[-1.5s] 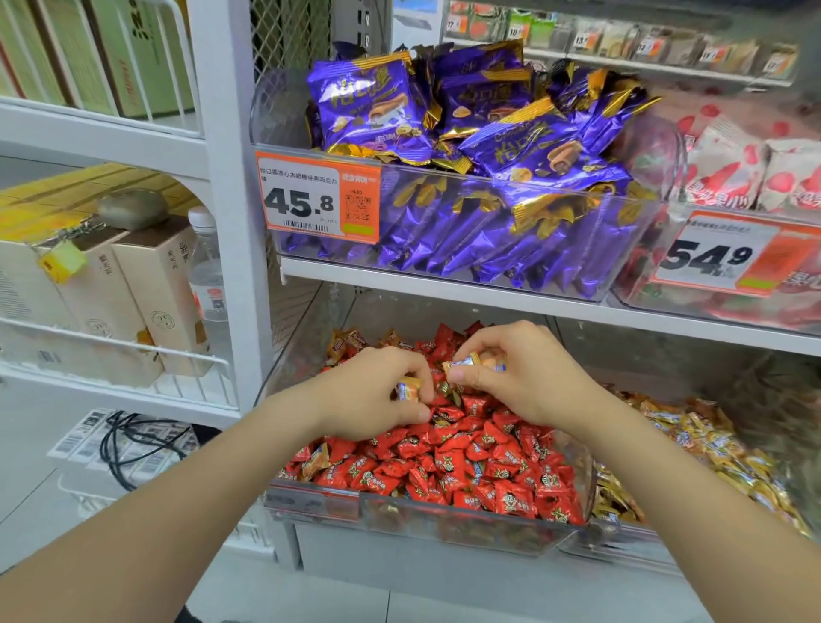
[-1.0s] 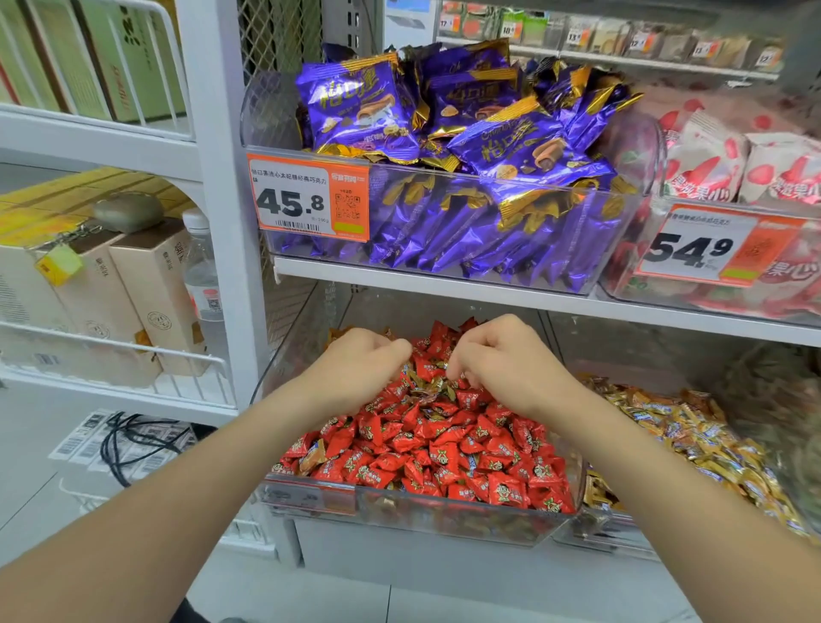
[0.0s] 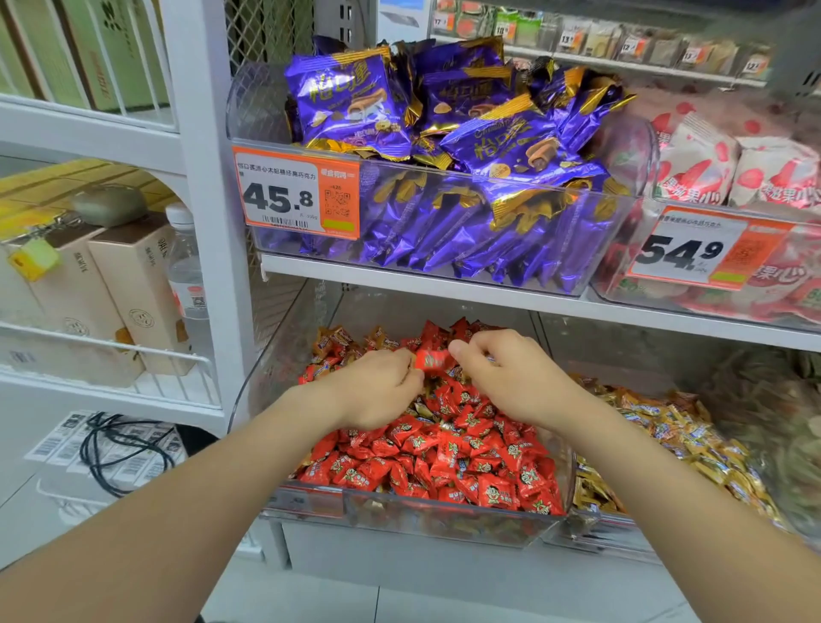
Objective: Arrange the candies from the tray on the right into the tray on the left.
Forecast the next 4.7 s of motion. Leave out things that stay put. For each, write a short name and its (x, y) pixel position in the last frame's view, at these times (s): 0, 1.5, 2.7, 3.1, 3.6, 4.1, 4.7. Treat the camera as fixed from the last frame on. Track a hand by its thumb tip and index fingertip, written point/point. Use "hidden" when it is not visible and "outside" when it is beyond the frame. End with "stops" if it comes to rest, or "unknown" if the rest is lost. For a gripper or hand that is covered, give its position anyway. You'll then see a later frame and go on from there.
handful of gold-wrapped candies: hidden (404, 367) hidden hidden hidden (410, 385) (399, 366)
handful of gold-wrapped candies: hidden (437, 374) hidden hidden (431, 391) (466, 382) (442, 366)
left hand: (423, 371)/(403, 388) (389, 350)/(374, 376) (426, 378)/(395, 376) (401, 368)/(374, 375) (405, 402)/(423, 374) (420, 400)/(414, 385) (434, 376)/(424, 373)
right hand: (456, 343)/(483, 381) (436, 373)/(443, 386) (460, 329)/(458, 372) (428, 377)/(417, 379) (431, 398)/(429, 386) (465, 344)/(474, 366) (422, 370)/(434, 385)

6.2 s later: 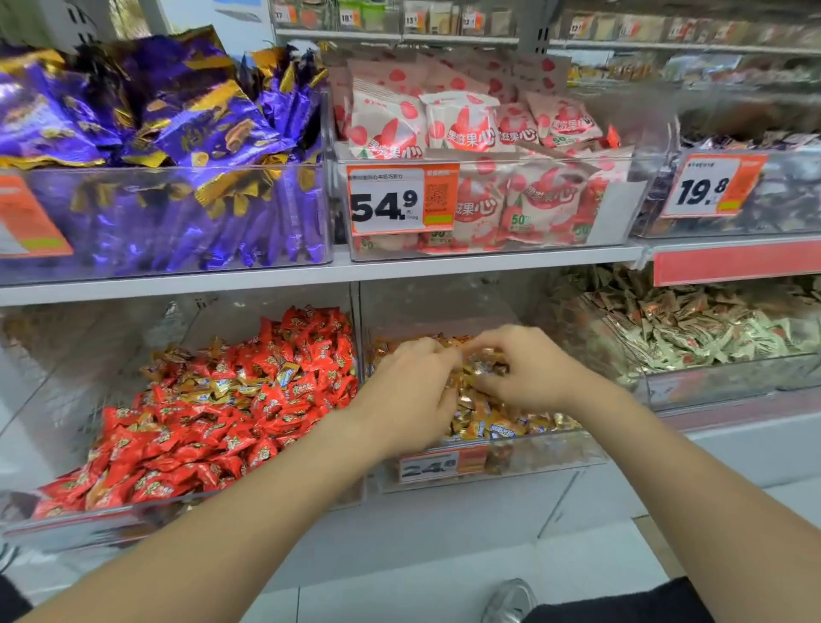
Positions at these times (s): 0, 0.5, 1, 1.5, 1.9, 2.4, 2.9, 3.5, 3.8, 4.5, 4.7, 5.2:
left hand: (450, 387)/(458, 369) (155, 411)/(147, 419) (154, 448)/(123, 425) (163, 431)/(200, 369) (178, 457)/(146, 413) (139, 428)/(167, 377) (176, 424)/(186, 391) (169, 458)/(166, 431) (194, 443)/(175, 437) (138, 422)/(142, 427) (160, 435)/(151, 429) (172, 450)/(160, 435)
right hand: (475, 379)/(461, 356) (225, 462)/(211, 421) (168, 490)/(170, 452) (234, 386)/(230, 360) (178, 458)/(158, 442) (219, 371)/(213, 367) (255, 357)/(228, 357) (186, 462)/(195, 419) (208, 429)/(197, 422) (215, 375)/(179, 402) (200, 429)/(179, 445) (218, 433)/(222, 423)

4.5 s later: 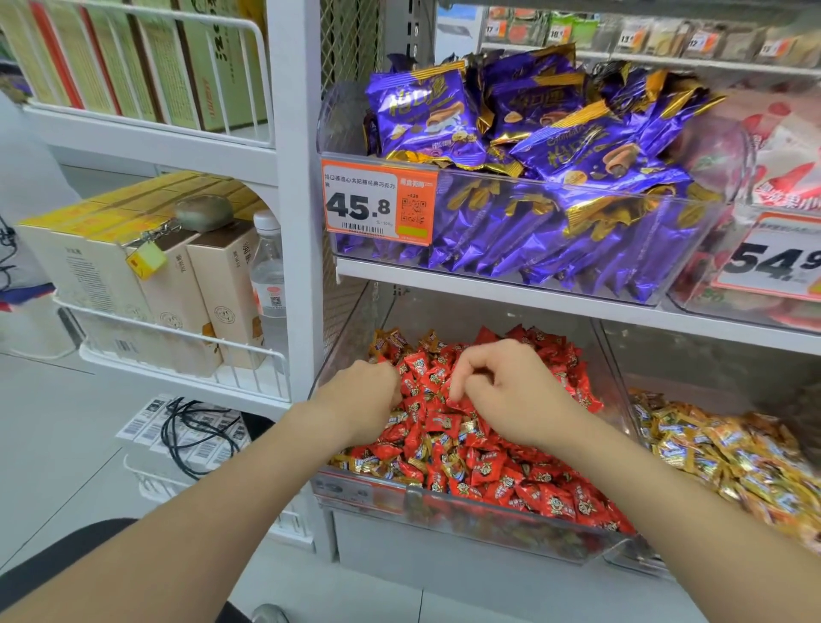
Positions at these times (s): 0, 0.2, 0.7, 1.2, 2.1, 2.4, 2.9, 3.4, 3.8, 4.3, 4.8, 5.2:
handful of gold-wrapped candies: hidden hidden hidden (470, 388) (509, 382) (531, 380) (535, 401) (498, 423) (508, 380) (486, 391) (465, 401) (459, 429)
handful of gold-wrapped candies: hidden hidden hidden (407, 386) (438, 389) (437, 391) (434, 393) (421, 414) (410, 430) (395, 424) (395, 439) hidden
left hand: (383, 399)/(386, 404) (395, 416)/(388, 408) (403, 434)/(398, 417) (432, 387)/(412, 392) (470, 397)/(453, 404) (467, 447)/(454, 419) (445, 396)/(447, 394) (446, 395)/(403, 414) (435, 467)/(432, 441) (423, 464)/(415, 454) (409, 483)/(408, 459) (395, 479)/(385, 458)
right hand: (481, 382)/(453, 401) (450, 429)/(426, 437) (452, 434)/(465, 428) (460, 379)/(463, 373) (508, 360)/(495, 366) (528, 360)/(518, 371) (494, 370)/(487, 388) (489, 441)/(489, 422) (484, 391)/(508, 389) (455, 474)/(445, 461) (446, 406)/(474, 413) (443, 440)/(420, 449)

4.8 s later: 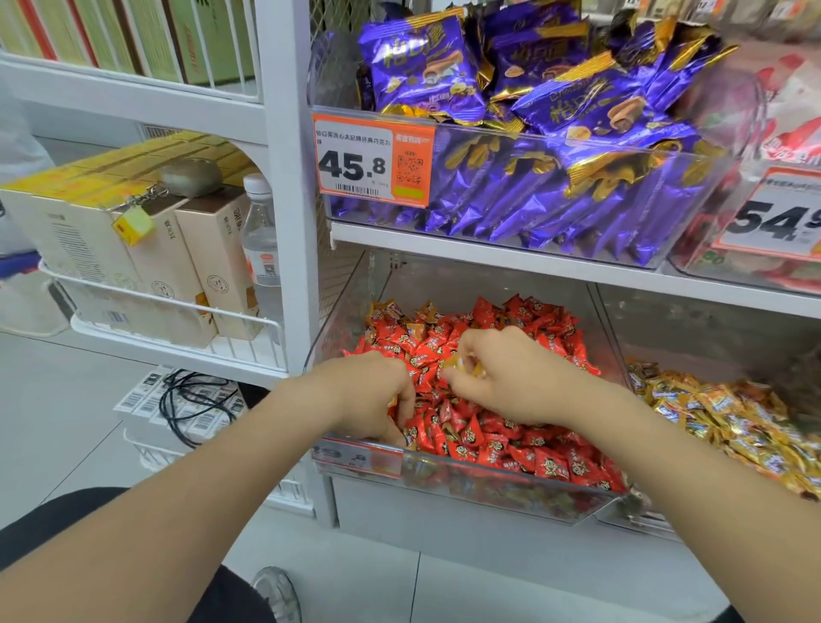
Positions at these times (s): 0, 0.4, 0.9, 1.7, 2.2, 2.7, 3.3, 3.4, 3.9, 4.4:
handful of gold-wrapped candies: (462, 367) (456, 395) (464, 386) (487, 374) (434, 421) (490, 363) (659, 366) (723, 370) (741, 444) hidden
handful of gold-wrapped candies: (393, 406) hidden hidden (404, 415) (395, 371) (419, 364) (563, 370) (642, 377) hidden hidden
left hand: (406, 447)/(405, 426) (392, 445)/(382, 424) (417, 402)/(379, 402) (410, 445)/(403, 447) (404, 384)/(407, 397) (447, 379)/(430, 393) (613, 376)/(609, 386) (694, 382)/(695, 393) (705, 458)/(688, 406) (693, 415)/(661, 417)
right hand: (443, 373)/(471, 379) (440, 405)/(417, 414) (460, 390)/(468, 397) (464, 380)/(451, 391) (423, 434)/(417, 416) (454, 364)/(471, 378) (642, 330)/(642, 365) (713, 336)/(697, 362) (721, 480)/(699, 415) (710, 407)/(703, 411)

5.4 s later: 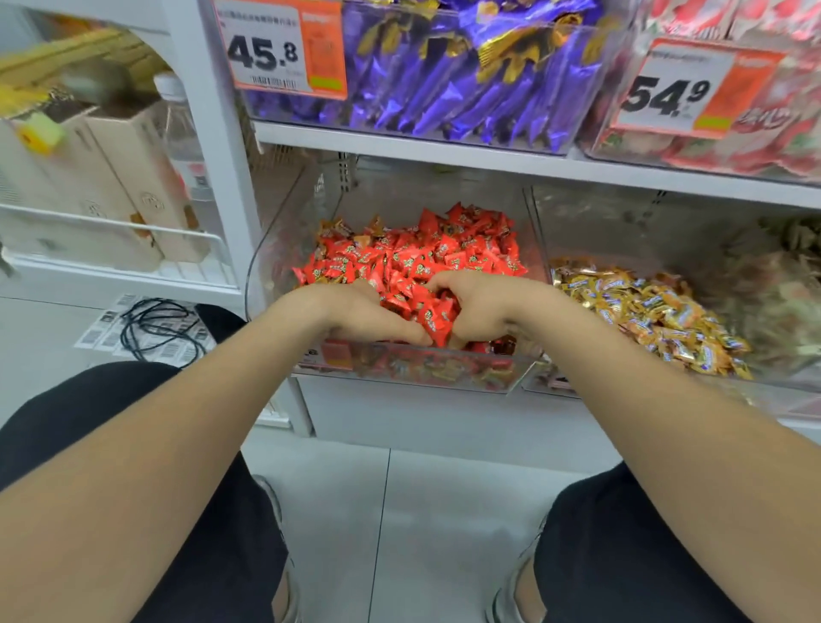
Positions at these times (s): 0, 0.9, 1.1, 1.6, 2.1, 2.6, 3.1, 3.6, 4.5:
handful of gold-wrapped candies: hidden hidden hidden hidden hidden hidden hidden (459, 314) (480, 310)
left hand: (430, 342)/(371, 328) (390, 318)/(386, 303) (372, 315)/(392, 285) (404, 343)/(394, 311) (414, 344)/(444, 316) (419, 313)/(414, 323) (424, 298)/(399, 295) (443, 291)/(402, 318) (445, 334)/(449, 330)
right hand: (451, 345)/(426, 291) (463, 330)/(437, 267) (460, 314)/(441, 268) (444, 348)/(439, 304) (455, 320)/(444, 309) (486, 265)/(463, 290) (432, 339)/(479, 318) (461, 324)/(462, 330) (455, 327)/(464, 328)

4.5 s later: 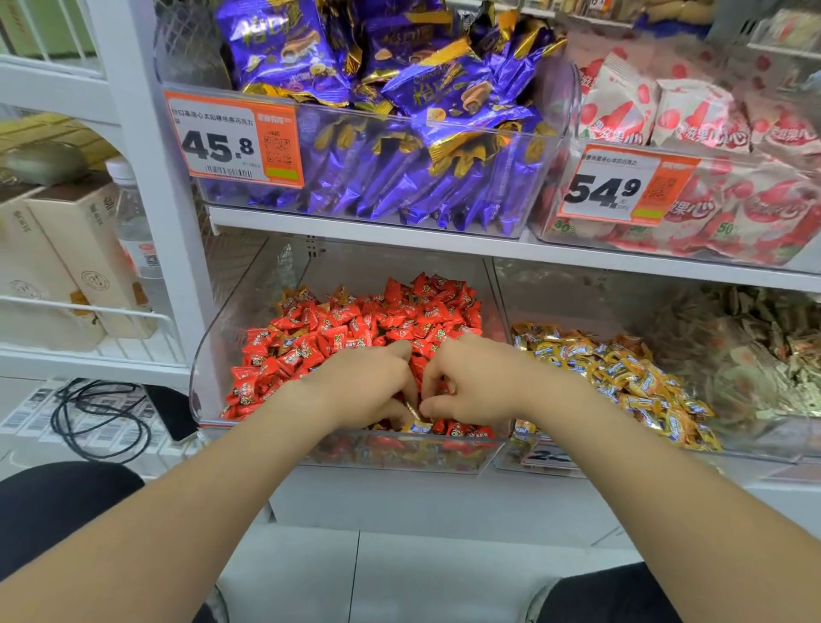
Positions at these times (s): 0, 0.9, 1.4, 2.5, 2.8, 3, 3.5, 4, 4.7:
handful of gold-wrapped candies: hidden (369, 350) (373, 381) (374, 413) (372, 401) (367, 386) (383, 352) (472, 348) (606, 342)
handful of gold-wrapped candies: (446, 387) (441, 350) hidden hidden (412, 419) (415, 398) (417, 345) (414, 317) (616, 351)
left hand: (411, 412)/(416, 406) (394, 355)/(368, 361) (403, 400)/(398, 406) (379, 438)/(389, 430) (381, 431)/(384, 429) (377, 407)/(366, 406) (371, 335)/(341, 358) (405, 333)/(410, 360) (604, 343)/(598, 352)
right hand: (420, 406)/(430, 406) (418, 354)/(427, 372) (421, 412)/(414, 399) (443, 434)/(395, 440) (419, 427)/(413, 425) (414, 401)/(416, 397) (423, 331)/(441, 341) (418, 305)/(430, 335) (604, 362)/(603, 343)

